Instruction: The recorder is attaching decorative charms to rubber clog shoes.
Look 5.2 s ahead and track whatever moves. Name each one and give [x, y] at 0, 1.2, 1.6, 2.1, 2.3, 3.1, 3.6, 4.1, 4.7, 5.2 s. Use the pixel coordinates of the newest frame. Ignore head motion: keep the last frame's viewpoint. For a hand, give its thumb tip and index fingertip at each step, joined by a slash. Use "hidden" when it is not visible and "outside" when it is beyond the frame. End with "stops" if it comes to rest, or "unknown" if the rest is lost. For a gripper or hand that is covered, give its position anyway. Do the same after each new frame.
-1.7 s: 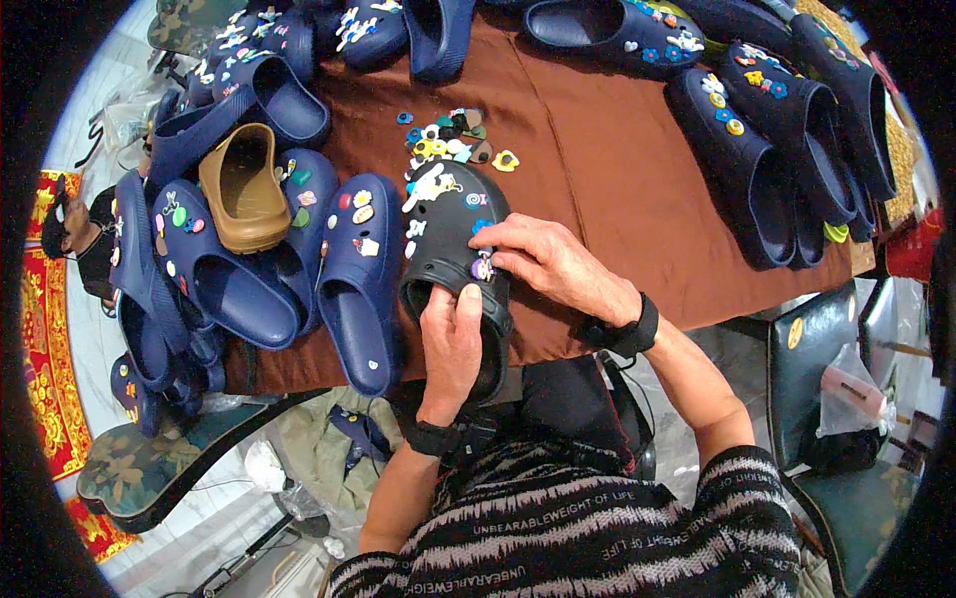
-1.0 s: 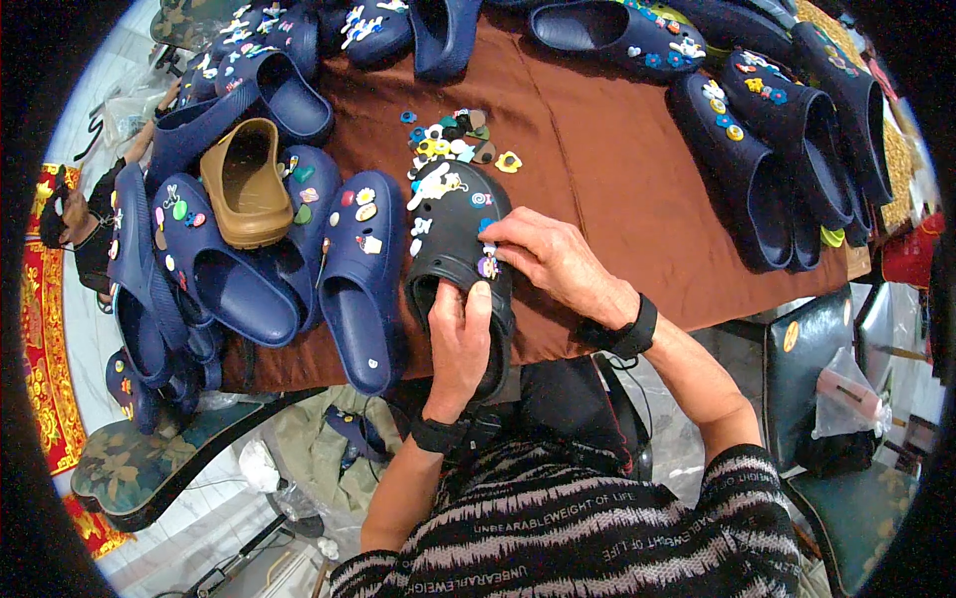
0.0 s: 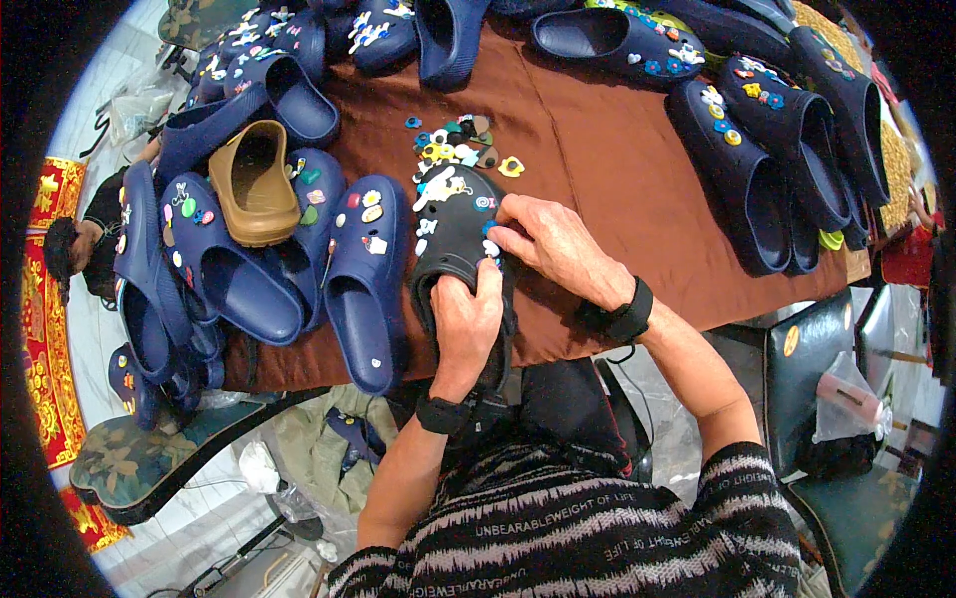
black clog with charms: [460, 271] [463, 280] [449, 280] [465, 277] [471, 279] [333, 73] stops
left hand: [488, 258]/[484, 250] [507, 257]/[497, 255] [476, 329]/[473, 305] [435, 341]/[440, 328] [444, 315]/[447, 301] [468, 316]/[470, 304] [458, 316]/[463, 308] [456, 313]/[462, 305] stops
right hand: [497, 234]/[505, 223] [522, 277]/[504, 241] [497, 338]/[522, 247] [514, 313]/[534, 245] [533, 294]/[540, 240] [375, 82]/[385, 70] [415, 159]/[409, 140] [468, 184]/[466, 170] [586, 138]/[584, 148] [787, 145]/[804, 139]

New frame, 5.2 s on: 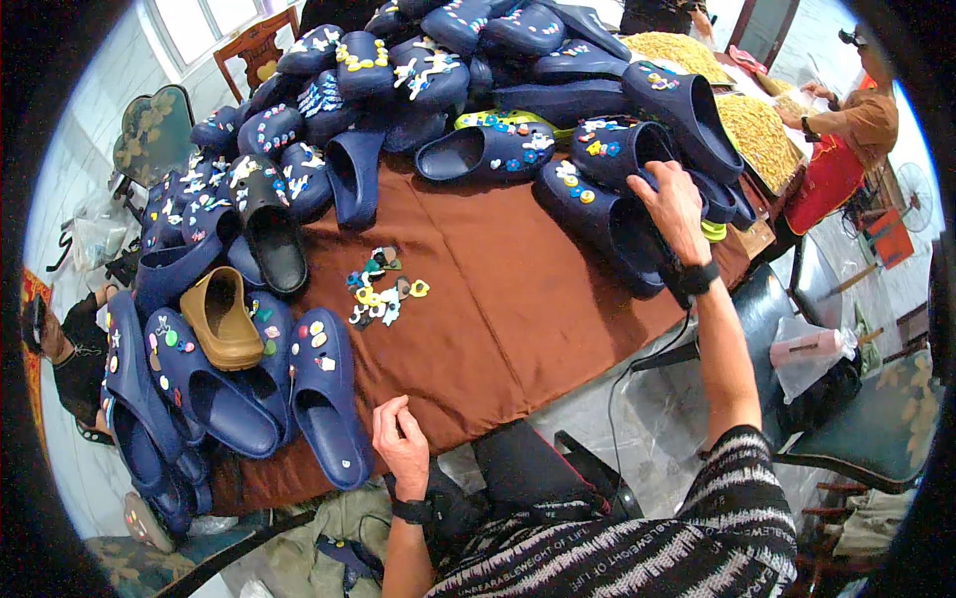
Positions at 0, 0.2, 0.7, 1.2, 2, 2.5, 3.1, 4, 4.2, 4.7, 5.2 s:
navy clog with heel strap: [635, 160] [631, 160] [522, 280] [420, 389] [413, 404] [414, 403] [410, 407] [413, 412] [413, 410] [406, 410] [405, 411]
Alice name charm: hidden hidden [402, 358] [402, 358] [402, 358] [402, 358] [402, 358] [404, 362] [403, 365] [391, 348] [355, 290]
white figure charm: hidden hidden [458, 231] [458, 231] [385, 328] [382, 331] [383, 329] hidden hidden hidden hidden
left hand: [401, 409]/[404, 400] [401, 409]/[403, 401] [403, 409]/[408, 401] [393, 428]/[368, 403] [401, 449]/[374, 421] [447, 424]/[445, 418] [435, 411]/[417, 382] [432, 408]/[422, 390] [436, 403]/[420, 386] [451, 404]/[421, 382] [452, 407]/[418, 381]
right hand: [634, 180]/[650, 166] [625, 175]/[641, 171] [544, 340]/[559, 328] [439, 462]/[441, 445] [424, 329]/[394, 315] [413, 335]/[390, 329] [398, 328]/[394, 322] [445, 354]/[415, 347] [444, 360]/[412, 353] [409, 331]/[407, 328] [411, 313]/[403, 300]

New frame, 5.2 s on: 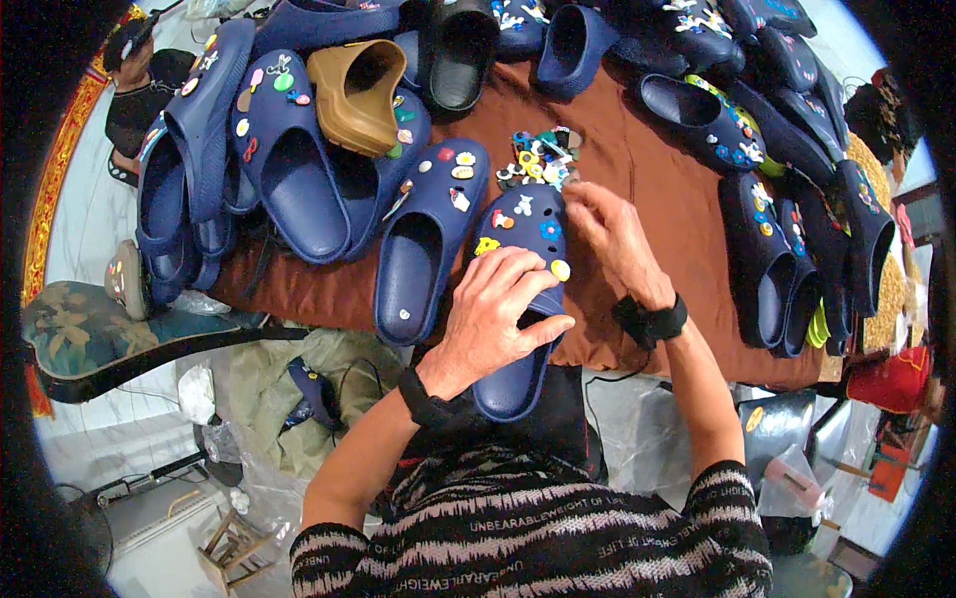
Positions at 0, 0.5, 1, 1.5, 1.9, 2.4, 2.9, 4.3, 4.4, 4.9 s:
left hand: [567, 325]/[552, 278] [556, 340]/[533, 286] [560, 339]/[546, 291] [556, 333]/[547, 287] [552, 331]/[545, 290] [551, 325]/[549, 285] [551, 320]/[550, 276] [543, 312]/[543, 268] stops
right hand: [573, 207]/[570, 191] [528, 213]/[530, 193] [525, 210]/[530, 195] [529, 212]/[526, 200] [533, 217]/[538, 206] [536, 205]/[534, 199] [556, 156]/[551, 146] [515, 221]/[513, 217] [541, 176]/[532, 169] [540, 239]/[531, 222]

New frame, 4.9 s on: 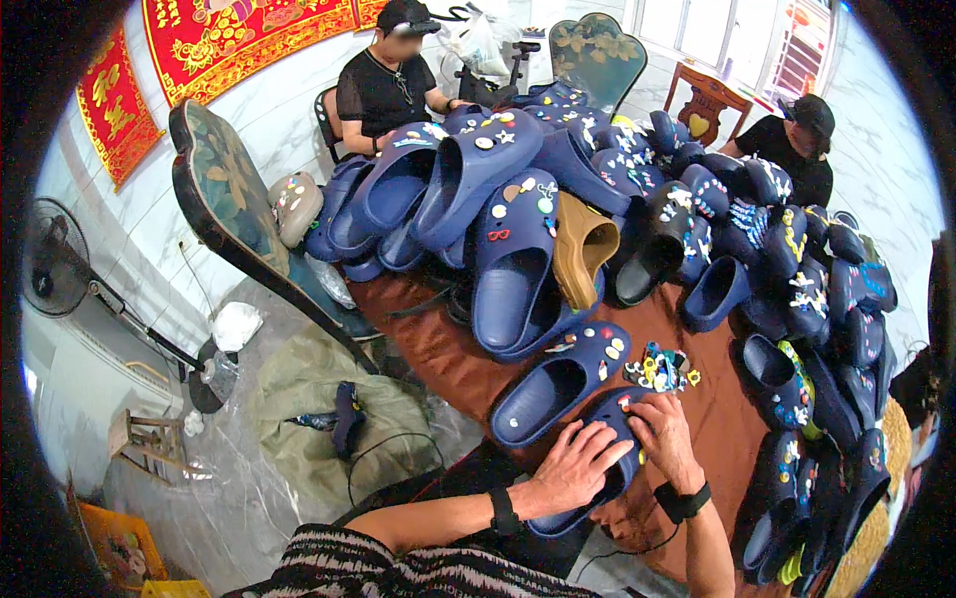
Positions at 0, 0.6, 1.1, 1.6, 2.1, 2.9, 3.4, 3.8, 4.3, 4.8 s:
left hand: [603, 475]/[629, 442] [601, 473]/[629, 441] [599, 479]/[627, 447] [592, 469]/[620, 436] [593, 472]/[622, 436] [592, 471]/[622, 436] [588, 466]/[618, 431] [587, 466]/[613, 429] [592, 463]/[612, 421] [593, 464]/[612, 420]
right hand: [631, 424]/[632, 409] [623, 409]/[627, 388] [621, 412]/[620, 405] [605, 414]/[605, 405] [653, 409]/[657, 404] [638, 447]/[646, 447] [673, 419]/[672, 415] [665, 406]/[666, 399] [642, 430]/[653, 420] [648, 416]/[659, 408]

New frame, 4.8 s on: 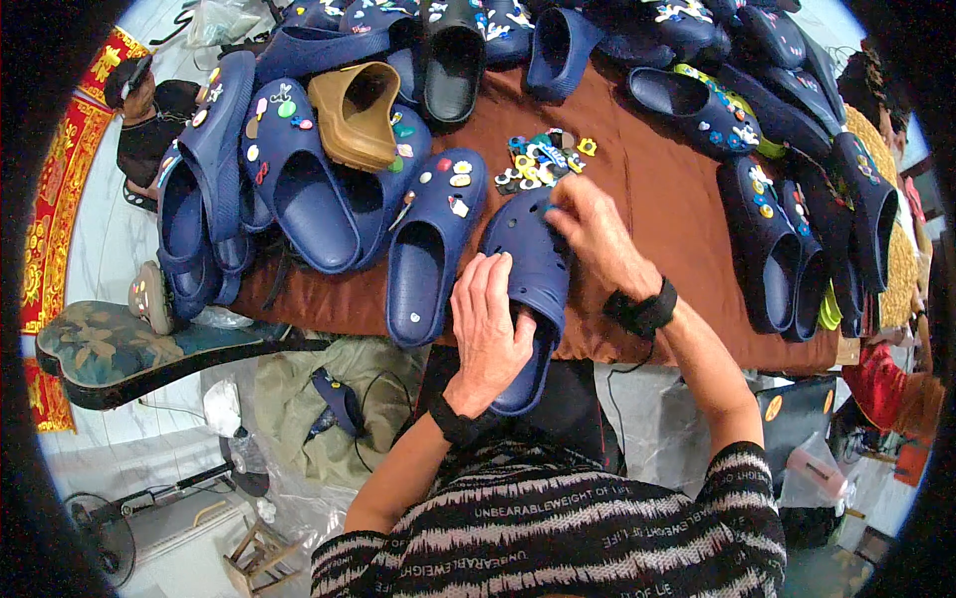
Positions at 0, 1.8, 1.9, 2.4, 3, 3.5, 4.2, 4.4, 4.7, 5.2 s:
navy clog with heel strap: [523, 296] [539, 307] [539, 306] [540, 301] [534, 304] stops
left hand: [522, 306]/[501, 253] [509, 319]/[488, 259] [509, 318]/[488, 257] [500, 314]/[481, 253] [497, 319]/[507, 270] [522, 296]/[533, 284] [524, 296]/[523, 289] [525, 294]/[524, 287] [529, 286]/[527, 281] [558, 332]/[550, 288]
right hand: [550, 218]/[557, 203] [499, 298]/[504, 277] [499, 297]/[507, 276] [501, 270]/[504, 257] [566, 159]/[566, 153] [552, 287]/[568, 287] [538, 326]/[552, 299] [537, 326]/[550, 301] [536, 311]/[548, 289] [568, 184]/[570, 181]

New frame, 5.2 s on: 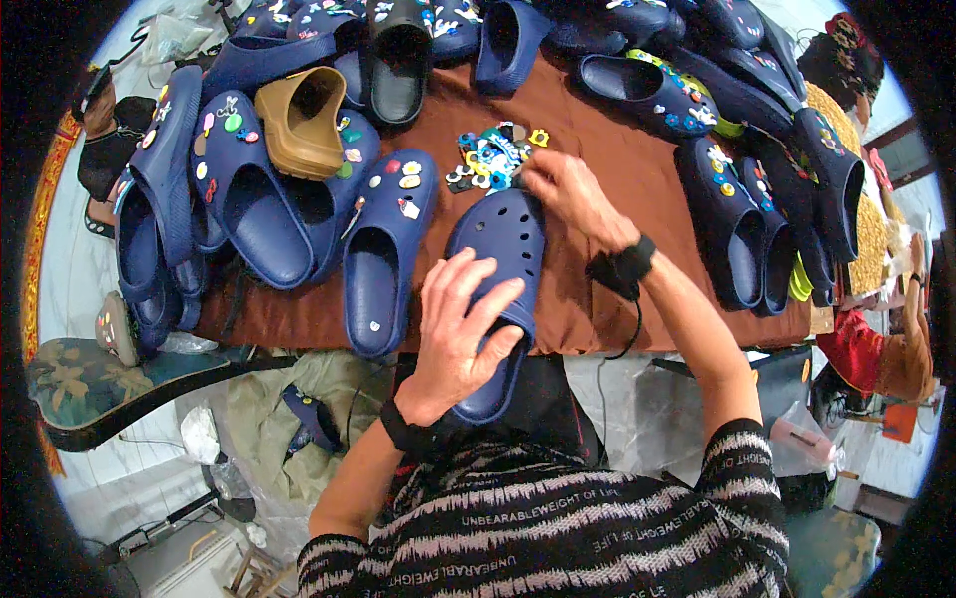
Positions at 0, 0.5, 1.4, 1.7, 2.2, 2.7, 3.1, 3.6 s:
Alice name charm: [505, 145] [514, 172] [536, 237] [525, 248] [517, 251] [517, 252] [527, 255] [527, 255]
left hand: [522, 329]/[511, 284] [524, 314]/[516, 287] [494, 303]/[495, 281] [494, 303]/[495, 281] [491, 300]/[493, 281] [483, 294]/[492, 278] [469, 296]/[482, 277] [468, 299]/[483, 279]
right hand: [524, 176]/[526, 173] [503, 158]/[506, 148] [547, 255]/[546, 241] [543, 266]/[534, 252] [555, 276]/[526, 257] [541, 281]/[523, 263] [562, 190]/[559, 188] [539, 142]/[542, 132]

